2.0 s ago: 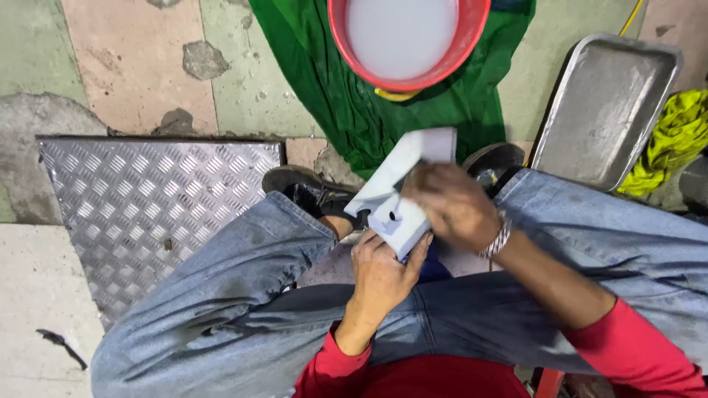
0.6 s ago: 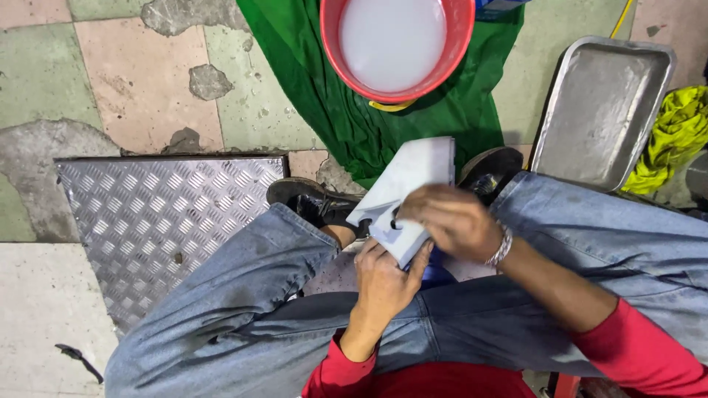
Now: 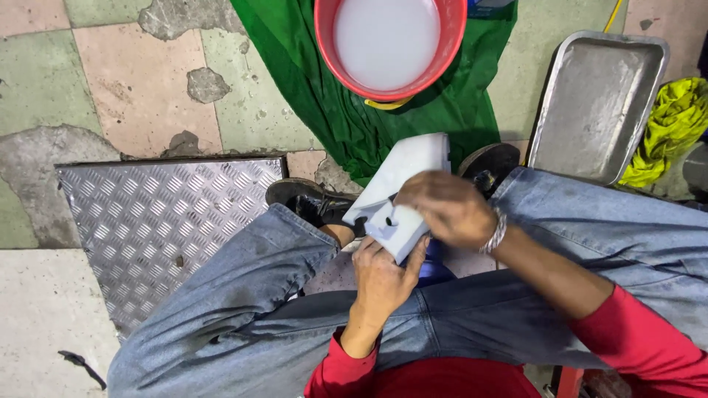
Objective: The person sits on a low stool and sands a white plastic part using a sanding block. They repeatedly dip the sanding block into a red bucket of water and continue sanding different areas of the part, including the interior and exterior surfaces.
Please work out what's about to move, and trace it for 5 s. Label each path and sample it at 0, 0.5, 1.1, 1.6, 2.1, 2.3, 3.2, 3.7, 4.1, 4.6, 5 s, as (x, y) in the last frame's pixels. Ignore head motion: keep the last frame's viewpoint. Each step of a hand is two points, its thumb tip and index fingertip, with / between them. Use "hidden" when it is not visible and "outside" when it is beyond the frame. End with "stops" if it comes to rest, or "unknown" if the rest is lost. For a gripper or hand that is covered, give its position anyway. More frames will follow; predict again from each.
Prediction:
dark sanding block: (395, 198) hidden hidden hidden (393, 196) (396, 190) (400, 188) (402, 189) (395, 206) (394, 206) (388, 212)
left hand: (432, 237)/(410, 247) (428, 237)/(409, 249) (420, 245)/(411, 239) (435, 239)/(410, 253) (432, 236)/(411, 248) (434, 235)/(411, 248) (431, 236)/(411, 247) (433, 239)/(414, 246) (429, 238)/(411, 249) stops
right hand: (418, 198)/(400, 200) (416, 189)/(398, 194) (398, 51)/(391, 47) (421, 131)/(405, 121) (409, 212)/(394, 208) (408, 209)/(397, 204) (407, 202)/(402, 199) (410, 201)/(403, 200) (406, 215)/(397, 214) (409, 214)/(401, 213) (396, 219)/(390, 219)

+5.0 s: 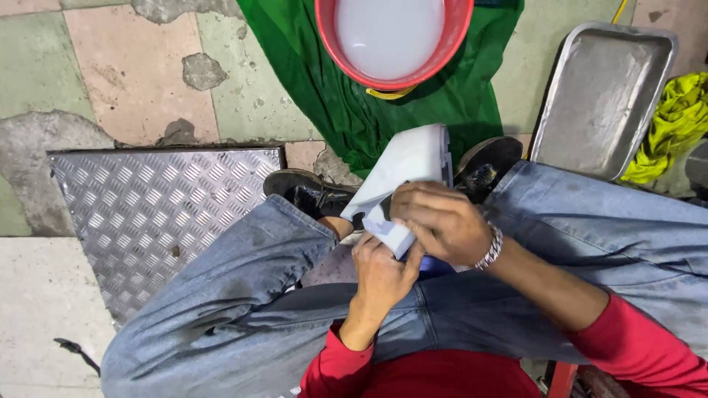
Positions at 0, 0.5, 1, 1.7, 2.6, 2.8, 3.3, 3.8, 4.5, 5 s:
white plastic housing part: (400, 182) (359, 210) (241, 148) (308, 114) (324, 121) (325, 121) (356, 145) (356, 149) (331, 126) (325, 128)
dark sanding block: (389, 207) (349, 234) (349, 234) (349, 234) (368, 145) (370, 150) (334, 118) (346, 137) (358, 158) (367, 166)
left hand: (428, 234)/(408, 245) (373, 271)/(371, 264) (308, 196)/(329, 199) (408, 139)/(392, 116) (387, 181)/(374, 146) (387, 176)/(379, 154) (356, 115)/(349, 105) (368, 5)/(362, 9) (368, 182)/(372, 158) (375, 191)/(373, 167)
right hand: (397, 214)/(391, 214) (426, 229)/(423, 178) (363, 242)/(340, 208) (360, 174)/(369, 131) (425, 133)/(387, 138) (422, 131)/(389, 141) (425, 126)/(397, 134) (371, 203)/(370, 174) (368, 195)/(365, 194) (365, 202)/(360, 201)

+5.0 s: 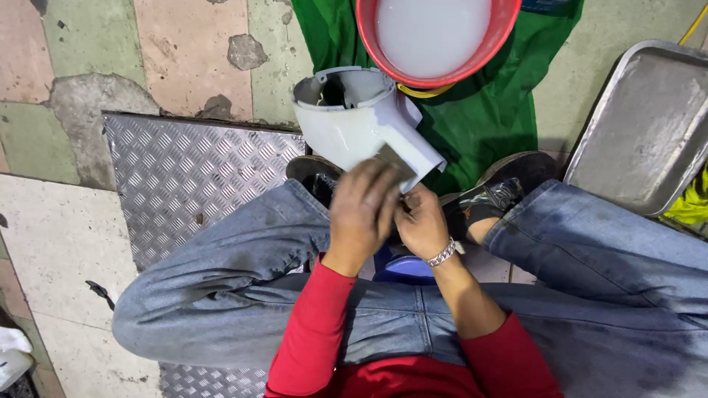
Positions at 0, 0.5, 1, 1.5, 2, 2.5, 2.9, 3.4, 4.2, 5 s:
dark sanding block: (393, 164) (404, 172) (377, 158) (385, 161) (404, 174) (398, 174) (400, 173) (386, 164) (380, 166) hidden
left hand: (399, 190)/(400, 166) (409, 195)/(413, 174) (413, 200)/(417, 181) (406, 203)/(403, 168) (410, 202)/(415, 174) (404, 199)/(407, 173) (411, 203)/(414, 178) (391, 187)/(397, 164) (388, 189)/(397, 164) (367, 179)/(364, 159)
right hand: (389, 201)/(385, 200) (392, 205)/(389, 213) (388, 208)/(384, 200) (394, 206)/(387, 195) (389, 204)/(387, 203) (382, 206)/(385, 206) (385, 207)/(383, 202) (397, 203)/(389, 192) (388, 199)/(389, 188) (382, 194)/(384, 193)

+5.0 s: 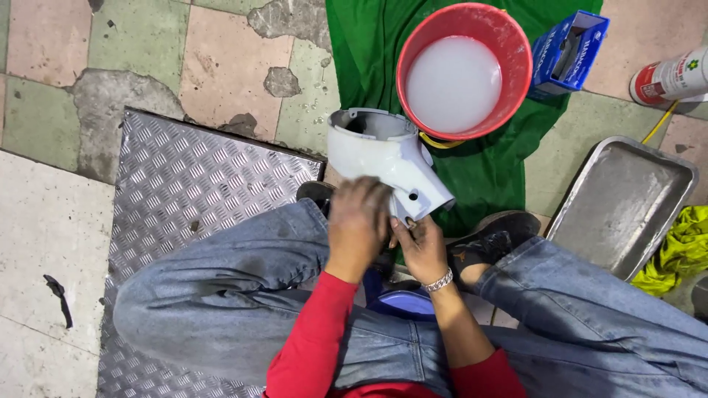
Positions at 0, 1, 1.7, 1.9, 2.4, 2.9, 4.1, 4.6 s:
white plastic housing part: (382, 158) (382, 151) (383, 153) (380, 153) (400, 157) (454, 193) (452, 169) (452, 169)
dark sanding block: hidden hidden hidden hidden (392, 185) (416, 222) (557, 38) (489, 58)
left hand: (388, 203)/(389, 185) (425, 223)/(433, 201) (426, 228)/(433, 210) (417, 218)/(426, 200) (397, 189)/(398, 177) (413, 213)/(416, 212) (566, 48)/(561, 27) (426, 99)/(425, 70)
right hand: (394, 221)/(395, 221) (402, 234)/(402, 227) (391, 229)/(397, 219) (397, 225)/(401, 221) (421, 213)/(424, 220) (512, 178)/(507, 173) (563, 63)/(584, 38) (506, 67)/(504, 51)

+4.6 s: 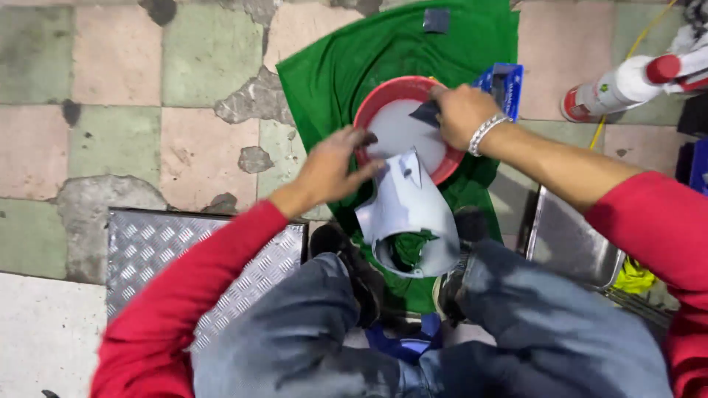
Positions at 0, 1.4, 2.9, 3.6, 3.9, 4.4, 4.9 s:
white plastic housing part: (407, 214) (400, 199) (399, 196) (399, 195) (398, 192) stops
dark sanding block: (428, 113) (403, 157) (411, 162) (411, 164) (413, 169) stops
left hand: (378, 166)/(373, 141) (392, 162)/(381, 148) (395, 170)/(383, 167) (395, 175)/(382, 170) stops
right hand: (444, 118)/(439, 105) (408, 160)/(389, 146) (395, 151)/(408, 149) (396, 150)/(407, 153) (400, 157)/(411, 160) stops

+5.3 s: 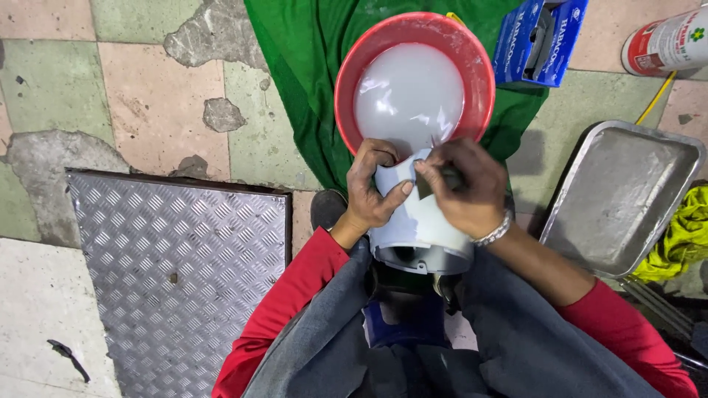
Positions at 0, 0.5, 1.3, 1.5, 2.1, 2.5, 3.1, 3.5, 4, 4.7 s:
white plastic housing part: (417, 216) (417, 218) (416, 220) (417, 219) (420, 216) (407, 309) outside outside outside outside
dark sanding block: (434, 179) (438, 175) (437, 177) (437, 176) (433, 88) (430, 161) (443, 184) hidden hidden hidden
red bucket: (415, 91) (415, 91) (415, 91) (415, 91) (415, 91) (415, 91) (415, 128) (427, 70) (437, 95) (419, 52)
left hand: (411, 182)/(393, 168) (414, 183)/(394, 169) (415, 183)/(396, 168) (416, 182)/(398, 167) (413, 185)/(396, 170) (405, 222)/(385, 204) (370, 195)/(350, 160) (382, 168)/(397, 124) (370, 187)/(381, 147) (408, 266)/(408, 182)
right hand: (421, 160)/(433, 163) (427, 155)/(440, 160) (428, 157)/(440, 162) (425, 156)/(435, 161) (447, 91)/(436, 77) (435, 148)/(436, 129) (461, 198)/(447, 171) (471, 137)/(470, 131) (504, 178)/(504, 173) (476, 139)/(478, 123)

